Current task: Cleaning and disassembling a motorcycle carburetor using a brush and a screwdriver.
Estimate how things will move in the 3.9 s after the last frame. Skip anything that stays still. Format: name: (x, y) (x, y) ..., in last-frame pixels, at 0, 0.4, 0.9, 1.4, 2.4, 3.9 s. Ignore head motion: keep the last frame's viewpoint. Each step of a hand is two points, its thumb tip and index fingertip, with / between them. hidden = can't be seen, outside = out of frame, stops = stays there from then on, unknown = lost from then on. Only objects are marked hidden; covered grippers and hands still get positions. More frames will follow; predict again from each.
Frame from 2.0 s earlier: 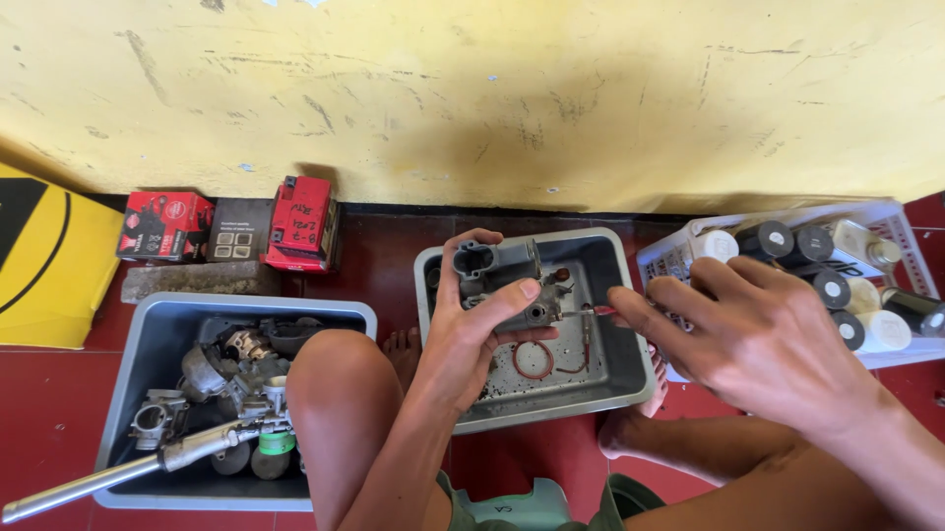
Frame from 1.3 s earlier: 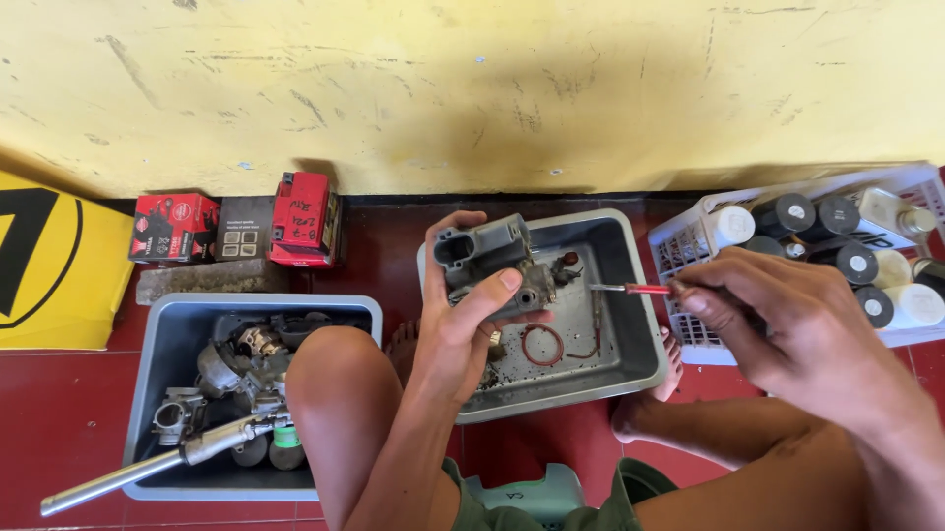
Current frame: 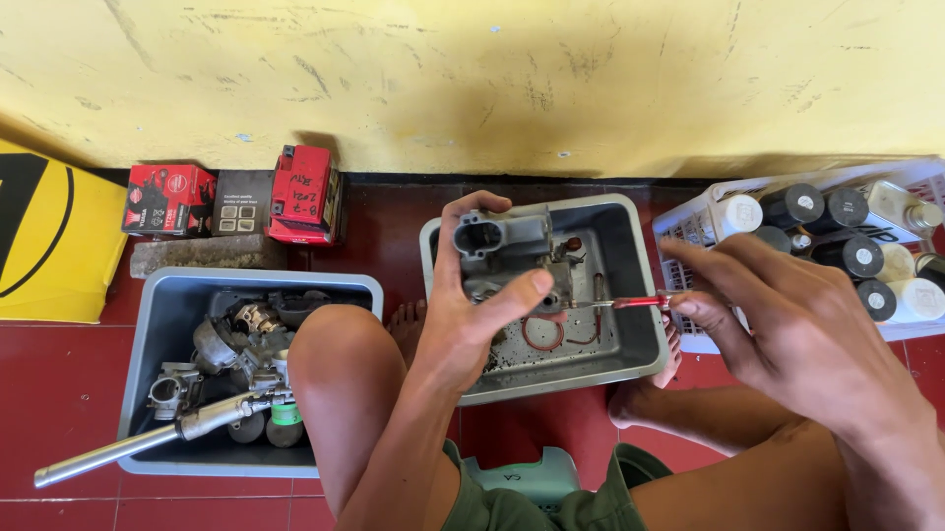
grey metal carburetor body: (509, 258) (512, 257) (515, 255) (513, 250) (490, 239) (482, 236)
red and clear tester screwdriver: (657, 301) (662, 292) (661, 297) (668, 277) (667, 219) (699, 206)
left hand: (543, 278)/(505, 212) (549, 271)/(508, 217) (554, 269)/(513, 215) (549, 260)/(510, 203) (521, 237)/(481, 199) (510, 235)/(472, 199)
right hand: (680, 312)/(671, 266) (664, 297)/(677, 282) (669, 304)/(658, 270) (692, 282)/(673, 245) (699, 178)/(706, 178) (755, 164)/(766, 162)

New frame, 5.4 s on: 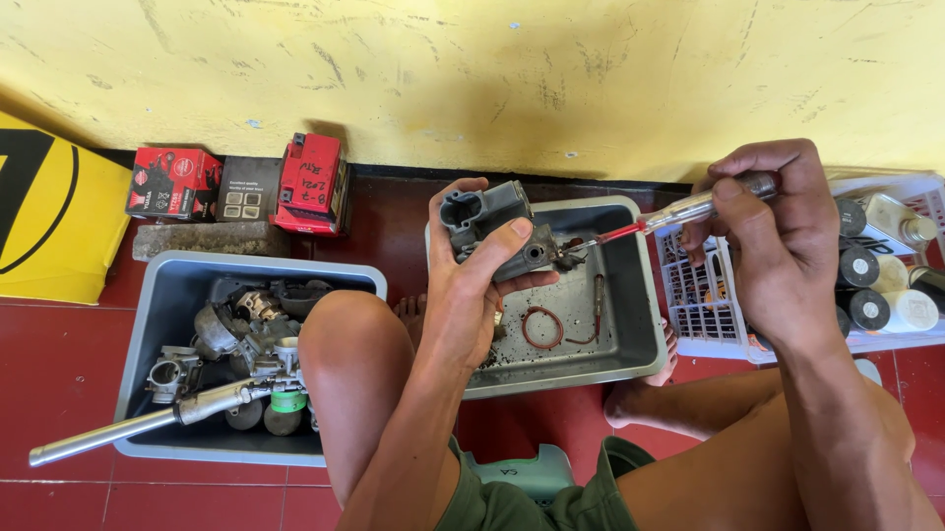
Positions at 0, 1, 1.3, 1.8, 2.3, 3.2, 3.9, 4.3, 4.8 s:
grey metal carburetor body: (496, 229) (502, 233) (500, 231) (498, 232) (500, 231) (490, 225) (461, 221) (519, 244) (513, 247)
red and clear tester screwdriver: (676, 214) (686, 222) (686, 224) (682, 221) (660, 223) (646, 250) (558, 245) (557, 256) (557, 264)
left hand: (519, 226)/(484, 191) (529, 231)/(491, 196) (528, 230)/(491, 194) (525, 231)/(488, 195) (529, 231)/(491, 194) (512, 223)/(479, 191) (481, 222)/(451, 185) (540, 236)/(505, 226) (533, 228)/(494, 237)
right hand: (725, 184)/(729, 173) (716, 198)/(729, 194) (717, 197)/(721, 202) (715, 230)/(719, 196) (692, 216)/(698, 202) (594, 252)/(599, 241) (556, 267)/(566, 261) (531, 285)/(533, 280) (547, 302)/(543, 293)

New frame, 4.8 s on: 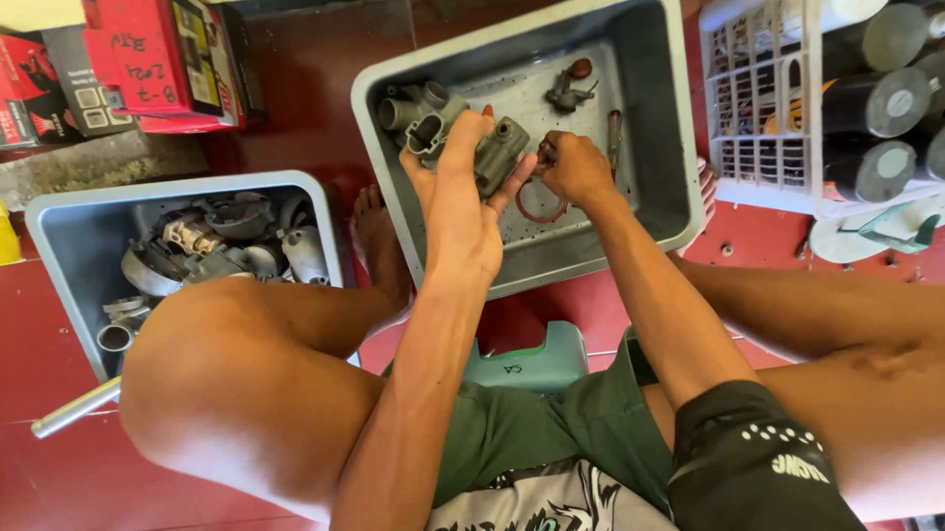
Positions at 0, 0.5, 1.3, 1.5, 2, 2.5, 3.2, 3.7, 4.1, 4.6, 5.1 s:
grey metal carburetor body: (470, 148) (461, 151) (438, 200) (265, 247) (162, 277) (195, 262) (231, 253) (251, 248) (248, 240) (242, 259) (170, 429)
red and clear tester screwdriver: (546, 150) hidden hidden hidden (565, 164) (565, 164) (565, 164) (565, 164) (565, 164) (565, 164) hidden
left hand: (493, 119)/(442, 126) (478, 126)/(441, 131) (430, 243)/(445, 154) (270, 317)/(291, 162) (158, 345)/(201, 234) (187, 316)/(239, 277) (190, 304)/(262, 234) (205, 294)/(267, 232) (209, 295)/(271, 230) (232, 300)/(258, 232) outside/(70, 256)
right hand: (548, 170)/(542, 157) (564, 155)/(559, 146) (574, 161)/(581, 137) (566, 167)/(563, 140) (487, 234)/(491, 244) (479, 248)/(487, 251) (564, 166)/(560, 160) (578, 167)/(568, 165) (559, 183)/(551, 179) (556, 179)/(558, 176) (502, 140)/(503, 133)

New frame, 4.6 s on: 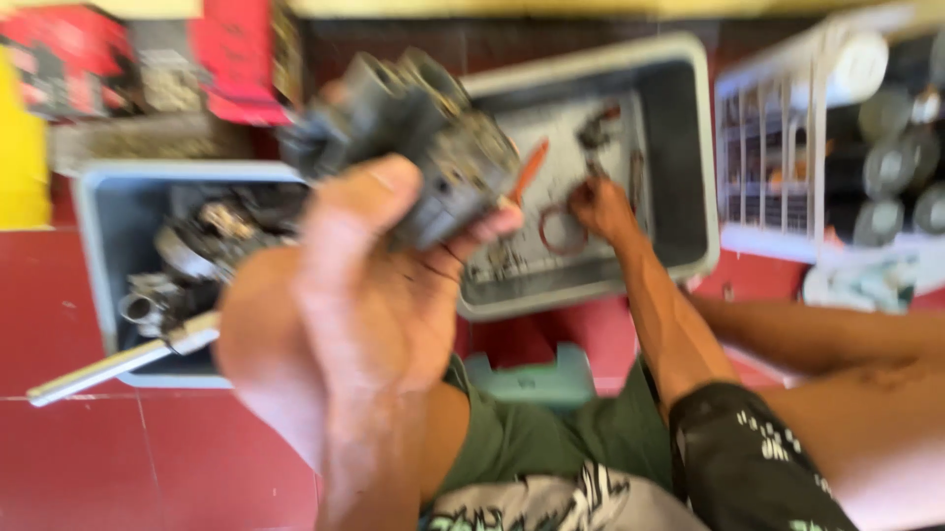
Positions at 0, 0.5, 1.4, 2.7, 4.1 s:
grey metal carburetor body: (406, 148) (426, 209) (348, 392) (577, 412) (584, 174)
left hand: (400, 176)/(414, 133) (375, 315)/(377, 60) (257, 514)/(328, 167) outside/(635, 225) (576, 194)/(602, 114)
right hand: (578, 197)/(580, 195) (544, 147)/(545, 142) (517, 457)/(478, 412) (647, 452)/(732, 373) (640, 263)/(707, 152)

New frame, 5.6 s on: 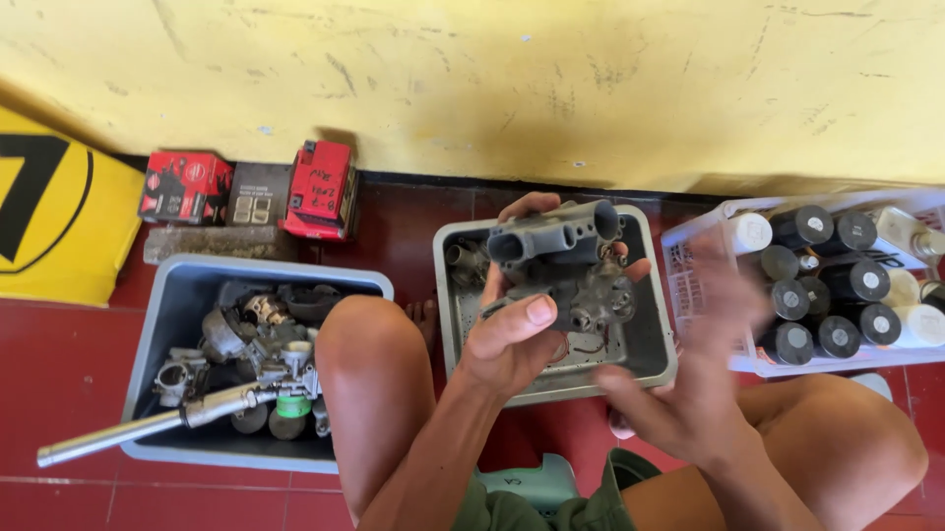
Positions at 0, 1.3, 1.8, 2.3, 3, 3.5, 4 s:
grey metal carburetor body: (561, 265) (548, 308) (458, 248) (410, 255) (422, 235) (426, 245) (469, 317)
red and clear tester screwdriver: hidden hidden (589, 304) (589, 304) (601, 297) (694, 233) (816, 348)
left hand: (547, 305)/(556, 206) (456, 351)/(555, 224) (323, 303)/(456, 184) (373, 319)/(423, 196) (409, 271)/(410, 190) (387, 293)/(407, 190) (416, 362)/(472, 235)
right hand: (585, 372)/(677, 269) (750, 337)/(887, 245) (651, 251)/(657, 246) (594, 334)/(603, 322) (594, 310)/(597, 315) (690, 254)/(670, 242) (782, 367)/(754, 332)

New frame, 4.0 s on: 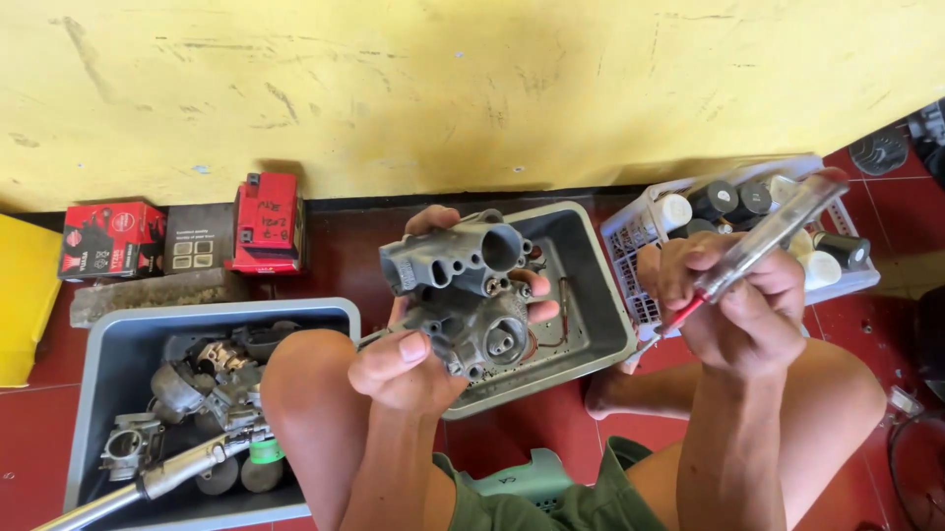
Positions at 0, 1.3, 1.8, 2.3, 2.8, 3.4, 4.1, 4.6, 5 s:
grey metal carburetor body: (461, 292) (531, 297) (532, 292) (501, 285) (498, 285) (495, 271) (511, 254) (492, 250) (483, 254)
red and clear tester screwdriver: (746, 258) (752, 301) (679, 304) (692, 294) (692, 290) (656, 248) (679, 224) (673, 228) (667, 226)
left hand: (421, 338)/(449, 221) (530, 345)/(532, 243) (537, 337)/(534, 247) (502, 328)/(499, 235) (497, 330)/(494, 234) (468, 301)/(488, 219) (511, 295)/(497, 211) (495, 296)/(470, 205) (489, 303)/(464, 209)
right hand: (724, 288)/(697, 264) (871, 345)/(786, 304) (882, 283)/(813, 360) (763, 280)/(778, 291) (779, 300)/(779, 259) (696, 245)/(680, 189) (712, 212)/(699, 206) (704, 242)/(708, 205) (700, 242)/(710, 201)

